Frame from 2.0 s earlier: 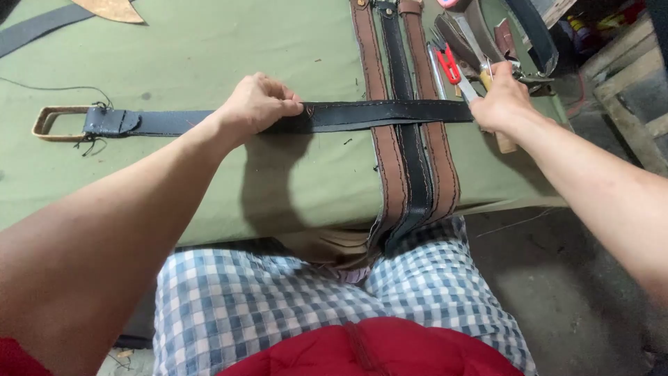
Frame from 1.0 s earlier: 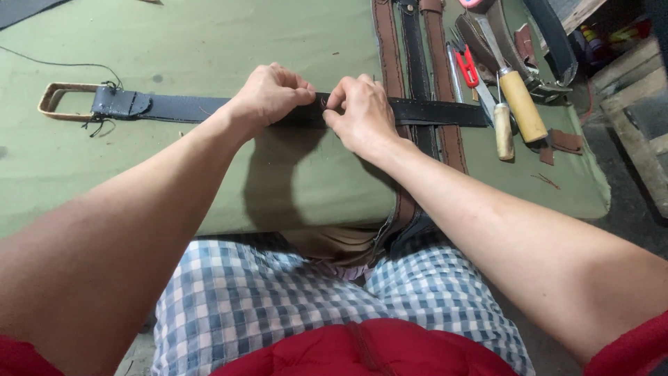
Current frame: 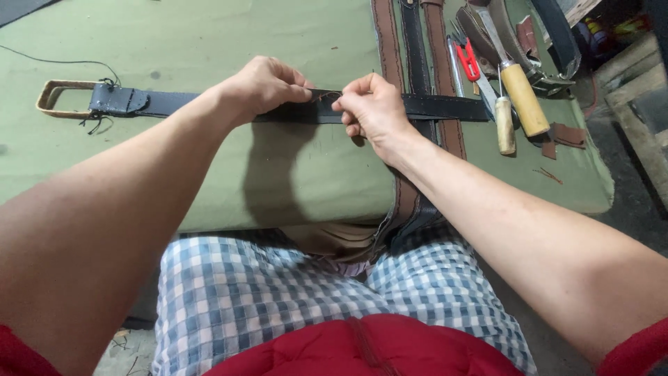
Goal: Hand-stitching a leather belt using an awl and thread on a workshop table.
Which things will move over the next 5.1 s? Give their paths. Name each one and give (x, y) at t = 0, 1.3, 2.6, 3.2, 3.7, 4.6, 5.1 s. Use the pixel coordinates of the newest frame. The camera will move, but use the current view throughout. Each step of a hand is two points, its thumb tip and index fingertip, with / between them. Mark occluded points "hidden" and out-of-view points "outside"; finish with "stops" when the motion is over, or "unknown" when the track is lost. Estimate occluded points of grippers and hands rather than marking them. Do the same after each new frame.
needle with dark stitching thread: (327, 95) (324, 96) (319, 96) (317, 93) (319, 95) (283, 87) (240, 89)
left hand: (311, 93)/(310, 97) (310, 96)/(309, 98) (311, 102)/(306, 81) (311, 99)/(314, 87) (316, 98)/(314, 96) (238, 73)/(237, 82) (172, 79)/(168, 90)
right hand: (343, 105)/(349, 94) (341, 120)/(345, 122) (331, 97)/(336, 101) (327, 97)/(331, 101) (328, 98)/(331, 102) (345, 122)/(363, 111) (351, 124)/(363, 111)

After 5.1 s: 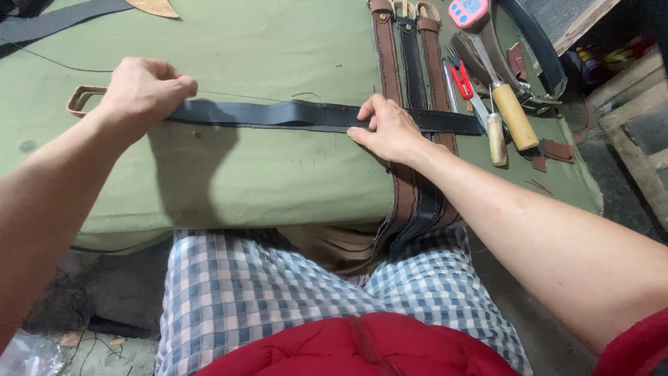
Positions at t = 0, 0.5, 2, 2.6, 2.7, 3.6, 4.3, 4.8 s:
needle with dark stitching thread: (250, 97) (297, 90) (288, 100) (223, 101) (221, 102) (311, 95) (312, 98) (234, 107)
left hand: (190, 86)/(186, 96) (260, 68)/(270, 70) (259, 87)/(244, 92) (299, 99)/(303, 105) (301, 97)/(300, 104) (295, 100)/(294, 105) (291, 106)/(288, 107) (328, 102)/(322, 97)
right hand: (351, 131)/(362, 120) (338, 122)/(347, 112) (337, 123)/(346, 111) (336, 122)/(346, 111) (336, 122)/(346, 110) (324, 104)/(329, 104) (334, 114)/(331, 104) (416, 89)/(403, 82)

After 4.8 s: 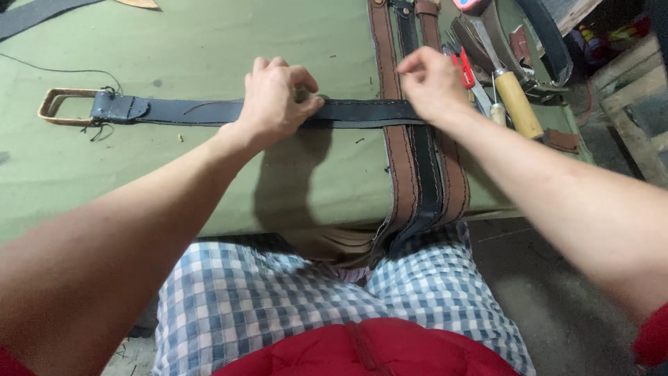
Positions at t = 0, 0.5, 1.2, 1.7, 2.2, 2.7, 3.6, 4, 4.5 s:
black leather belt with rectangular brass buckle: (286, 113) (285, 116) (295, 119) (290, 120) (296, 124) (295, 123) (296, 122) (301, 121) (305, 121)
needle with dark stitching thread: (207, 104) (207, 104) (207, 104) (207, 104) (207, 104) (207, 104) (207, 104) (207, 104) (230, 113)
left hand: (322, 97)/(315, 91) (320, 101)/(316, 100) (316, 99)/(312, 85) (309, 138)/(309, 109) (311, 140)/(315, 115) (311, 139)/(316, 114) (310, 137)/(315, 112) (312, 136)/(312, 109) (318, 113)/(317, 107)
right hand: (415, 80)/(401, 73) (443, 102)/(446, 99) (395, 81)/(394, 81) (435, 134)/(434, 107) (437, 136)/(437, 110) (441, 138)/(443, 108) (406, 108)/(399, 95) (346, 137)/(341, 109) (345, 114)/(346, 107)

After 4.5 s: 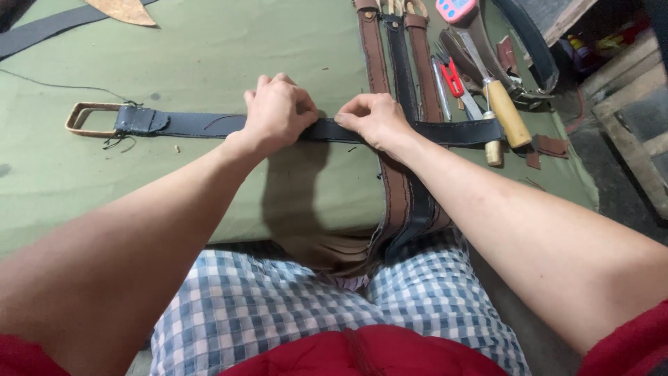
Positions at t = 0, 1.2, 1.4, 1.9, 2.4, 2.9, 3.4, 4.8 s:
black leather belt with rectangular brass buckle: (300, 128) (298, 129) (298, 128) (296, 127) (302, 127) (309, 126) (317, 125) (287, 119)
needle with dark stitching thread: (224, 118) (317, 117) (316, 116) (311, 114) (320, 112) (330, 102) (328, 100) (285, 85)
left hand: (313, 120)/(311, 115) (298, 112)/(300, 117) (299, 118)/(295, 116) (297, 117)/(297, 115) (293, 118)/(292, 117) (297, 114)/(294, 113) (291, 110)/(289, 107) (243, 91)/(241, 94)
right hand: (338, 121)/(339, 114) (334, 120)/(342, 121) (333, 127)/(338, 122) (333, 121)/(341, 120) (347, 129)/(350, 110) (347, 132)/(347, 115) (356, 134)/(346, 110) (361, 133)/(344, 104)

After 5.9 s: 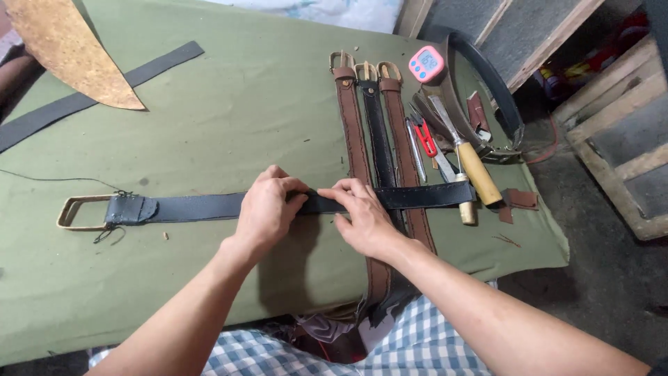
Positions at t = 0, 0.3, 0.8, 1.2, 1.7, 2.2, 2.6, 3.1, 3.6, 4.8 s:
small awl with pale wooden handle: (466, 205) (466, 205) (466, 205) (466, 205) (466, 197) (487, 159) (400, 185) (337, 242) stops
right hand: (338, 219)/(321, 196) (336, 219)/(321, 195) (336, 217)/(321, 194) (350, 197)/(331, 179) (459, 174)/(465, 183) (496, 151)/(495, 153) (396, 152)/(379, 155) (315, 217)/(319, 200) (313, 212)/(318, 202) (313, 216)/(315, 194)

